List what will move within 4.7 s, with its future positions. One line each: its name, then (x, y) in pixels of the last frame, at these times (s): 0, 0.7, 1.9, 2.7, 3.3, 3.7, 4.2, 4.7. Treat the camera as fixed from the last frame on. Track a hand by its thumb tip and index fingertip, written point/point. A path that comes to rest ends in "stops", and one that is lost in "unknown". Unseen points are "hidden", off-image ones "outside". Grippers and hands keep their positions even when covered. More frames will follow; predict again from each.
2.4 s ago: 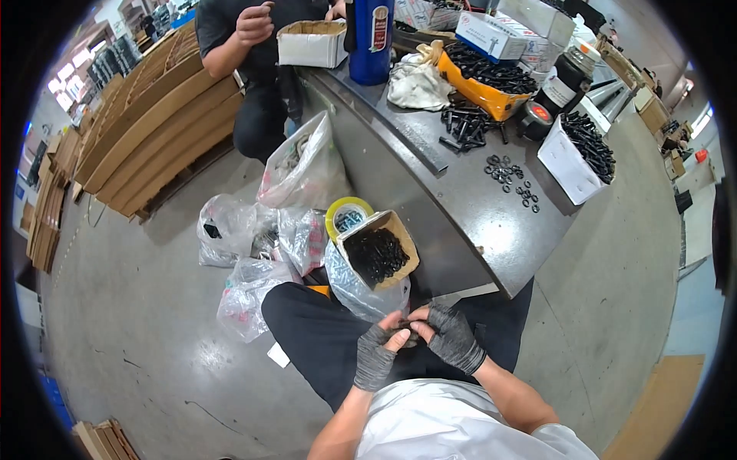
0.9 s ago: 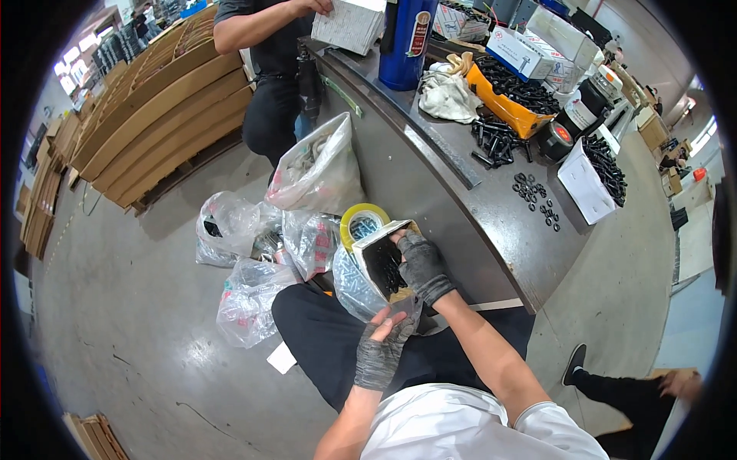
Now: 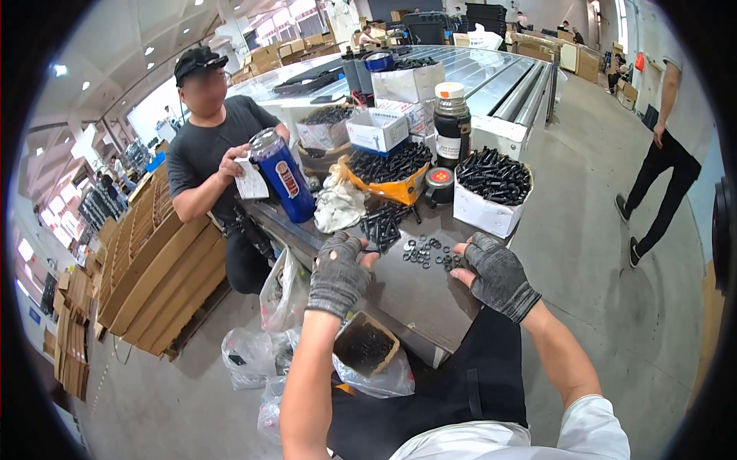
bunch of black bolts: hidden (383, 246) (374, 244) (414, 287) (409, 285) (407, 280) (393, 271) (389, 280)
left hand: (370, 259)/(363, 247) (384, 255)/(383, 240) (378, 254)/(371, 239) (405, 292)/(400, 286) (401, 290)/(396, 283) (397, 284)/(392, 277) (385, 274)/(379, 269) (382, 285)/(376, 280)
right hand: (459, 274)/(462, 256) (453, 257)/(448, 249) (389, 245)/(386, 236) (423, 241)/(415, 232) (414, 244)/(411, 239) (415, 244)/(413, 241) (413, 265)/(410, 267) (428, 257)/(426, 250)

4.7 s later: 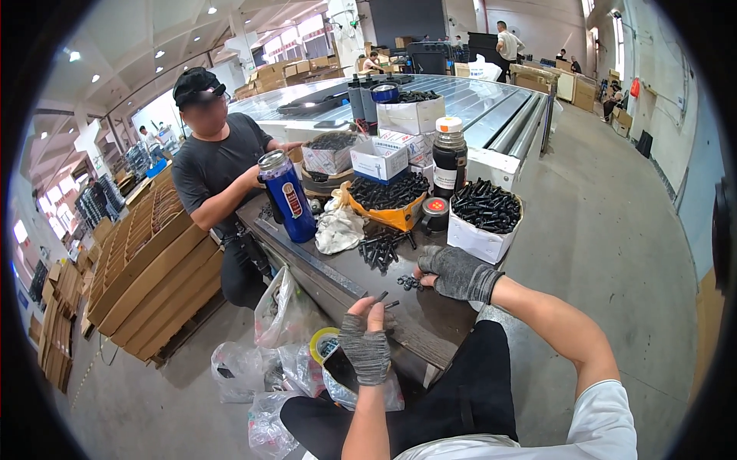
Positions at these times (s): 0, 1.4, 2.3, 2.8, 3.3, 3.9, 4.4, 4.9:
bunch of black bolts: (386, 301) (381, 304) (377, 310) (386, 315) (388, 316) (408, 343) (398, 348) (388, 352)
left hand: (378, 306)/(373, 301) (373, 308)/(367, 302) (368, 317)/(368, 309) (375, 320)/(376, 313) (373, 317)/(376, 311) (396, 346)/(399, 338) (389, 354)/(391, 345) (381, 357)/(383, 347)
right hand: (423, 281)/(421, 275) (407, 308)/(408, 301) (406, 289)/(401, 279) (403, 290)/(405, 280) (389, 308)/(389, 303) (412, 341)/(408, 330) (418, 277)/(417, 268) (400, 280)/(400, 272)

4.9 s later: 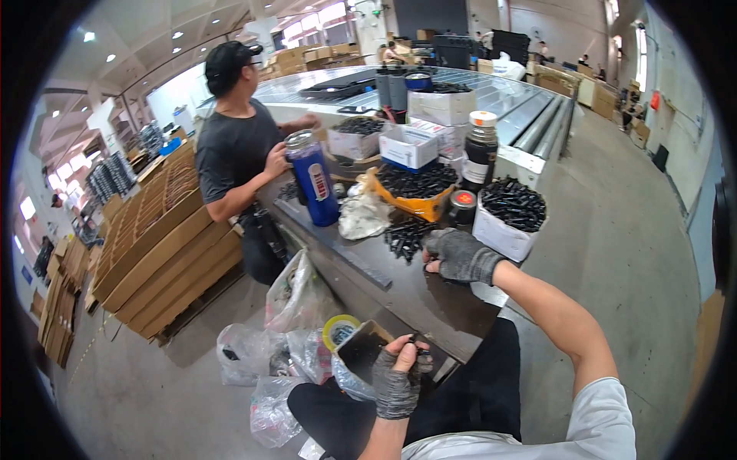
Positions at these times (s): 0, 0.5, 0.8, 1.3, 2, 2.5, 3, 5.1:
bunch of black bolts: (416, 342) (427, 331) (424, 334) (407, 340) (423, 348) (416, 343) (417, 344) (405, 388)
left hand: (409, 347)/(411, 337) (417, 338)/(420, 326) (415, 340)/(420, 328) (399, 345)/(399, 335) (413, 347)/(410, 337) (405, 346)/(407, 338) (409, 349)/(409, 340) (404, 391)/(409, 382)
right hand: (432, 270)/(433, 261) (445, 271)/(447, 258) (443, 294)/(441, 281) (457, 364)/(452, 352) (434, 355)/(439, 343) (470, 296)/(468, 284) (459, 364)/(464, 347) (409, 386)/(406, 378)

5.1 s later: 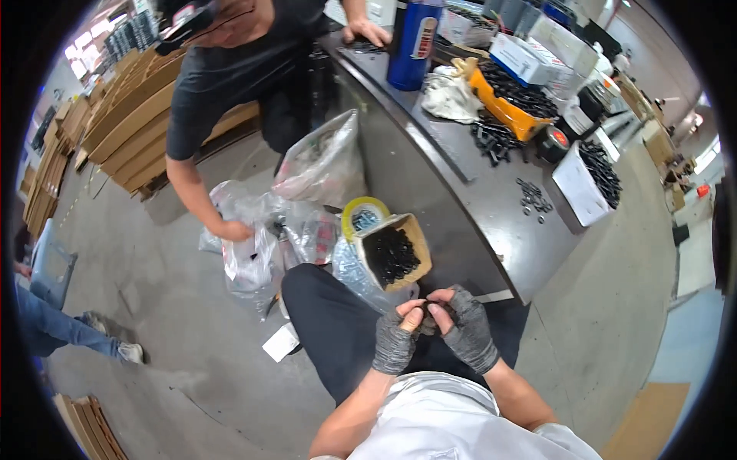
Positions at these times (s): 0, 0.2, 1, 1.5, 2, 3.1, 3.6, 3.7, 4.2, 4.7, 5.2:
bunch of black bolts: (425, 308) (430, 308) (395, 309) (395, 302) (393, 306) hidden hidden hidden hidden hidden hidden
bunch of black bolts: hidden hidden hidden hidden hidden hidden (508, 162) (516, 186) (531, 205) (530, 198) (539, 215)
left hand: (419, 310)/(425, 302) (427, 310)/(430, 296) (388, 304)/(390, 296) (387, 297)/(382, 287) (385, 305)/(381, 293) (497, 169)/(489, 153) (505, 171)/(502, 160) (512, 191)/(508, 177) (527, 213)/(518, 202) (521, 205)/(511, 197) (535, 220)/(527, 213)
right hand: (436, 308)/(436, 298) (441, 309)/(440, 302) (418, 253)/(416, 246) (394, 247)/(388, 237) (412, 296)/(398, 283) (521, 221)/(517, 211) (526, 220)/(522, 209) (534, 215)/(531, 206) (548, 216)/(545, 212) (550, 221)/(557, 201) (554, 192)/(553, 174)

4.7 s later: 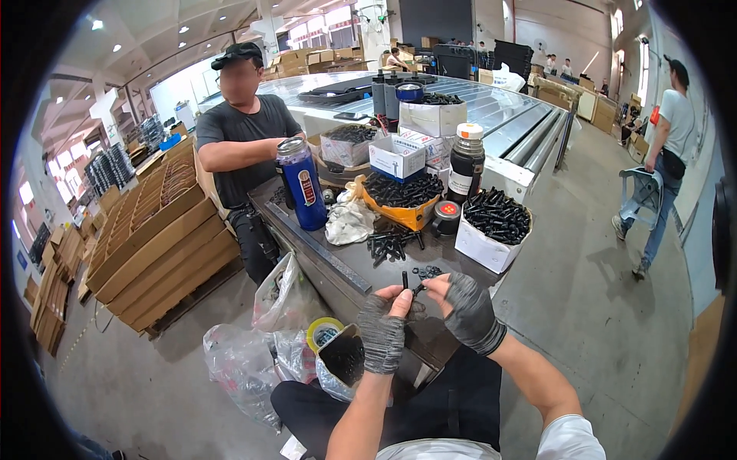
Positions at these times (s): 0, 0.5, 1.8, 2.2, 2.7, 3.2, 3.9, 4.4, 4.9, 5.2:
bunch of black bolts: (411, 285) (428, 293) (414, 299) (416, 301) (409, 299) (399, 301) (407, 287) stops
small black washers: hidden hidden (426, 267) (413, 288) hidden hidden (425, 289) (447, 281) (445, 284) (428, 292)
left hand: (407, 293)/(402, 289) (423, 300)/(419, 295) (409, 306)/(403, 300) (410, 307)/(405, 301) (403, 307)/(397, 300) (393, 307)/(389, 302) (402, 293)/(397, 291) stops
right hand: (436, 294)/(430, 278) (427, 271)/(423, 257) (429, 273)/(429, 267) (419, 293)/(418, 284) (434, 269)/(436, 262) (418, 265)/(421, 260) (431, 294)/(430, 289) (454, 284)/(449, 281) (453, 287)/(450, 280) (435, 297)/(436, 291)

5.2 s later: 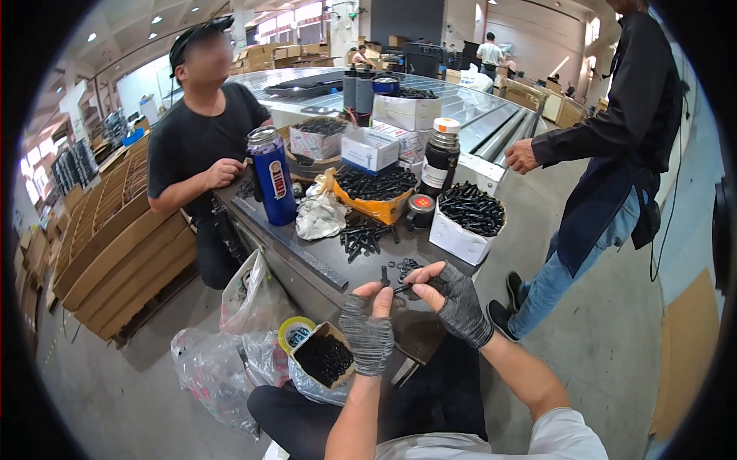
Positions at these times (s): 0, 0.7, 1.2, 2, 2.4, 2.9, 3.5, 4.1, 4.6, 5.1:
bunch of black bolts: (391, 283) (393, 283) (384, 289) (385, 296) (386, 295) (378, 301) (382, 301) hidden hidden (368, 302)
small black washers: (410, 284) (407, 286) (419, 277) (403, 257) (412, 266) hidden hidden hidden hidden hidden
left hand: (387, 290)/(380, 286) (390, 290)/(382, 286) (379, 297)/(374, 293) (380, 303)/(373, 299) (380, 303)/(374, 301) (372, 309)/(365, 305) (379, 302)/(374, 302) (366, 307)/(355, 305) (370, 310)/(358, 313) (365, 306)/(357, 304)
right hand: (418, 290)/(418, 283) (415, 296)/(411, 277) (419, 287)/(421, 271) (412, 260)/(402, 252) (418, 275)/(413, 260) (485, 289)/(486, 282) (490, 182)/(493, 179) (500, 192)/(502, 188) (493, 188)/(494, 186) (490, 269)/(492, 264)

